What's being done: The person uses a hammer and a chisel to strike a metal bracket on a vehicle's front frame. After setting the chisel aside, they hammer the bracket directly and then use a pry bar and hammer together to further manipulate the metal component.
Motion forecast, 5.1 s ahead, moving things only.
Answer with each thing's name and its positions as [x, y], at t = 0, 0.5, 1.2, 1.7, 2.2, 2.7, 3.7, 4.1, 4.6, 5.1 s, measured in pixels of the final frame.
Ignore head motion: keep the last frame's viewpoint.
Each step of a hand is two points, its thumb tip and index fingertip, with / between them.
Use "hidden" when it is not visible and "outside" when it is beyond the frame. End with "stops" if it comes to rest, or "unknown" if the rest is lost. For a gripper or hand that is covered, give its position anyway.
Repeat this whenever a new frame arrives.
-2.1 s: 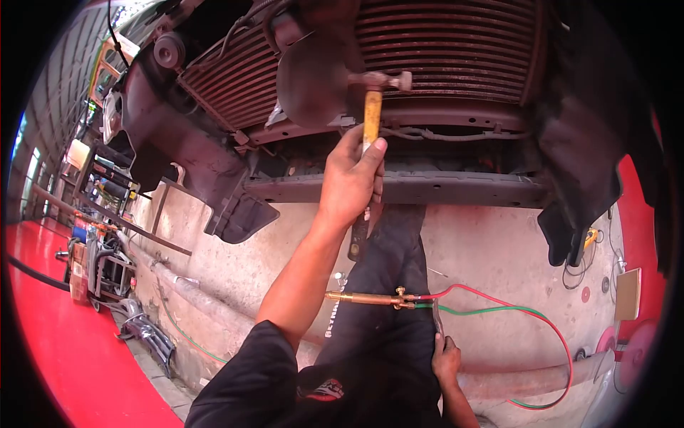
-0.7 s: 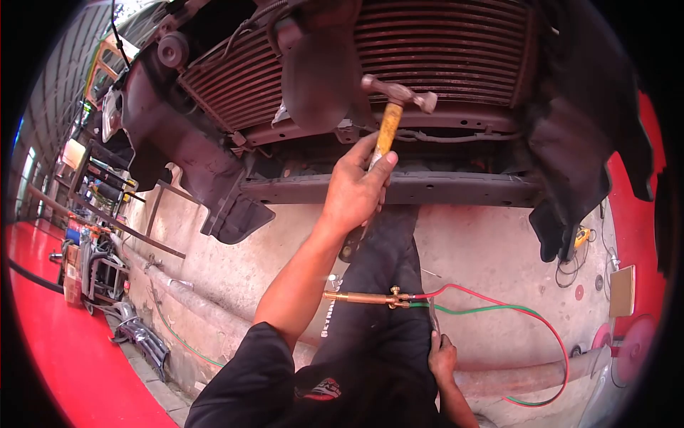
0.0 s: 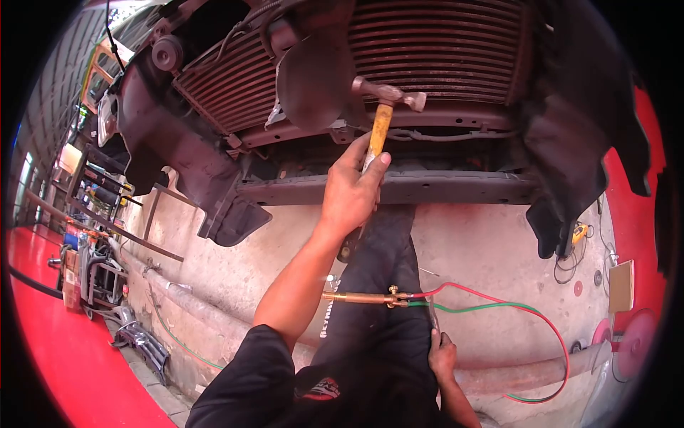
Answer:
ball-peen hammer with yellow and black handle: [371, 158] [357, 150] [376, 212] [380, 278] [396, 157] [372, 109] [383, 118] [374, 125] [376, 131] [371, 129]
left hand: [384, 151]/[375, 135] [379, 146]/[371, 132] [382, 221]/[379, 200] [368, 288]/[377, 272] [344, 349]/[343, 328] [344, 340]/[345, 322] [346, 337]/[346, 321] stops
right hand: [435, 330]/[437, 343] [450, 328]/[444, 341] [438, 340]/[442, 347] [396, 287]/[397, 278] [398, 142]/[385, 136] [364, 88]/[359, 87] [371, 103]/[364, 103] [373, 107]/[367, 107] [371, 117]/[368, 113] [364, 117]/[366, 111]

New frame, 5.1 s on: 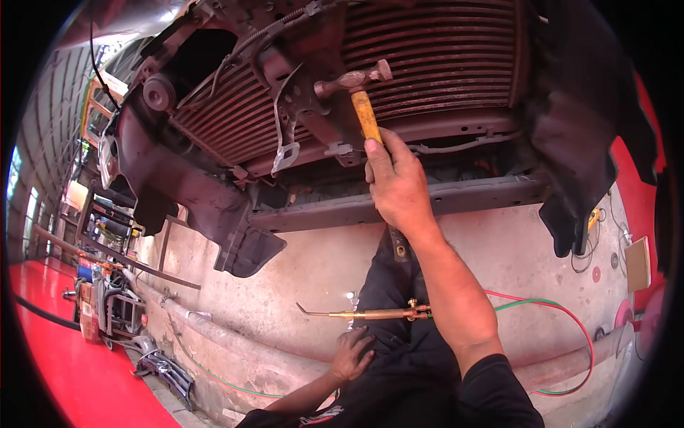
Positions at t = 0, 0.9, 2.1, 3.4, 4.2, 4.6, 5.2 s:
ball-peen hammer with yellow and black handle: [377, 152] [381, 155] [378, 150] [448, 267] [335, 350] [370, 349] [369, 351]
right hand: [370, 141]/[370, 133] [370, 140]/[367, 139] [370, 128]/[365, 127] [442, 256]/[440, 239] [474, 326]/[478, 326] [472, 296]/[477, 291] [447, 290]/[451, 288]

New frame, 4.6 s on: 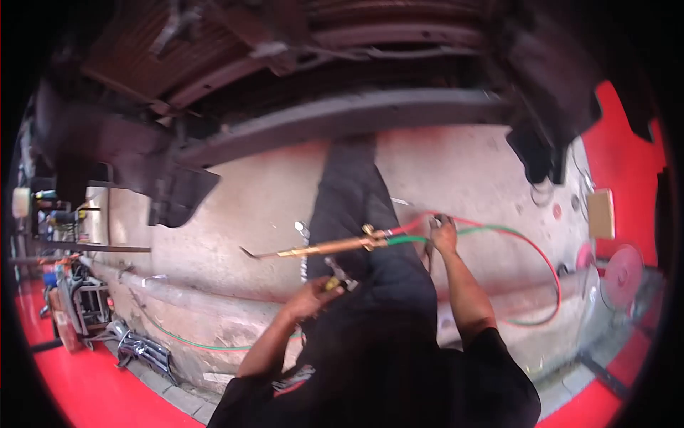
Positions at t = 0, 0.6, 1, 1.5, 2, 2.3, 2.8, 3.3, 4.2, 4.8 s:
ball-peen hammer with yellow and black handle: [329, 286] [328, 287] [328, 286] [327, 286] [328, 288] [325, 289] [297, 264] [246, 218] [248, 230] [187, 166]
long chrome chisel-tipped pry bar: [430, 255] [429, 265] [429, 271] [429, 278] [444, 275] [479, 309] [347, 248] [259, 273] [117, 202] [125, 186]
left hand: [343, 289]/[338, 292] [342, 290]/[342, 288] [342, 291]/[343, 289] [338, 289]/[339, 289] [341, 293]/[337, 290] [334, 295]/[332, 287] [313, 264]/[312, 242] [245, 201]/[244, 185] [230, 190]/[244, 198] [174, 169]/[180, 152]
right hand: [431, 220]/[436, 215] [402, 214]/[406, 212] [399, 226]/[402, 220] [438, 236]/[448, 235] [434, 281]/[437, 283] [471, 309]/[471, 312] [365, 291]/[371, 240] [294, 329]/[262, 302] [131, 264]/[132, 264] [130, 236]/[124, 230]

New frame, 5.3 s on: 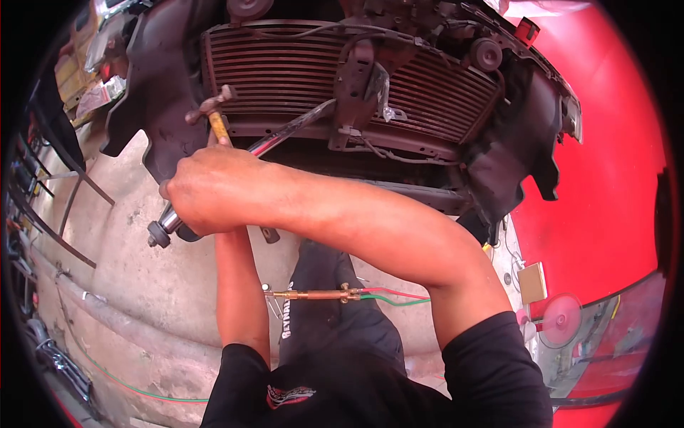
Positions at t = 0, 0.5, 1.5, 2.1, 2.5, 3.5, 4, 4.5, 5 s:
ball-peen hammer with yellow and black handle: [236, 166] [231, 167] hidden [241, 177] [258, 169] [268, 178] [237, 171] [257, 167] [274, 179]
long chrome chisel-tipped pry bar: [248, 156] [253, 157] [269, 180] [256, 159] [258, 160] [261, 155] [262, 160] [259, 159] [264, 161]
right hand: [200, 210]/[194, 202] [208, 213]/[202, 207] [213, 224]/[205, 220] [217, 213]/[207, 213] [220, 213]/[211, 212] [222, 214]/[219, 213] [226, 216]/[219, 212] [227, 218]/[223, 213] [231, 220]/[227, 216]

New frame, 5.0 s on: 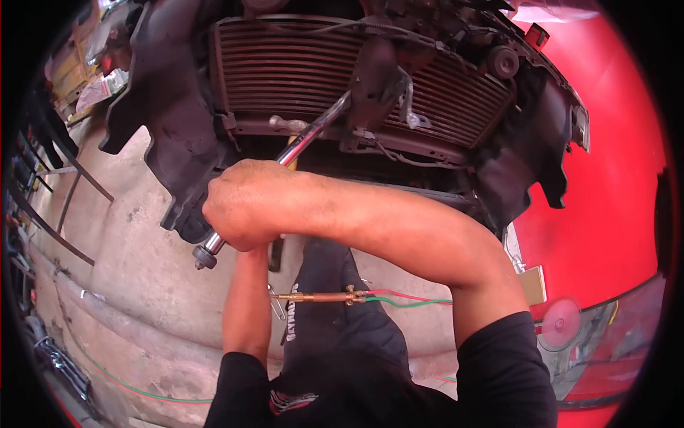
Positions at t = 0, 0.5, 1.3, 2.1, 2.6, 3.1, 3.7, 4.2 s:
ball-peen hammer with yellow and black handle: [285, 182] [266, 174] [275, 193] [316, 241] [432, 282] [548, 123] [478, 87] [512, 80]
long chrome chisel-tipped pry bar: [278, 164] [278, 166] [282, 173] [357, 291] [425, 305] [461, 226] [461, 195] [453, 193]
left hand: [274, 177]/[285, 169] [284, 172]/[294, 164] [274, 180]/[283, 197] [339, 229]/[313, 199] [450, 278]/[441, 252] [548, 156]/[537, 118] [480, 95]/[475, 84] [512, 83]/[511, 75]
right hand: [243, 225]/[238, 221] [243, 226]/[238, 220] [249, 244]/[246, 240] [376, 359]/[369, 347] [407, 339]/[409, 312] [472, 251]/[452, 255] [471, 201]/[460, 214] [468, 196]/[442, 195]

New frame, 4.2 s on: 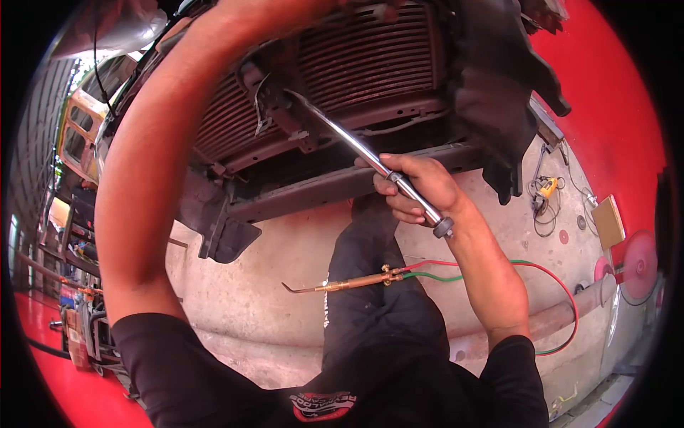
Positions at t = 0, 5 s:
left hand: [338, 9]/outside outside
right hand: [389, 154]/[361, 166] [376, 147]/[360, 161]

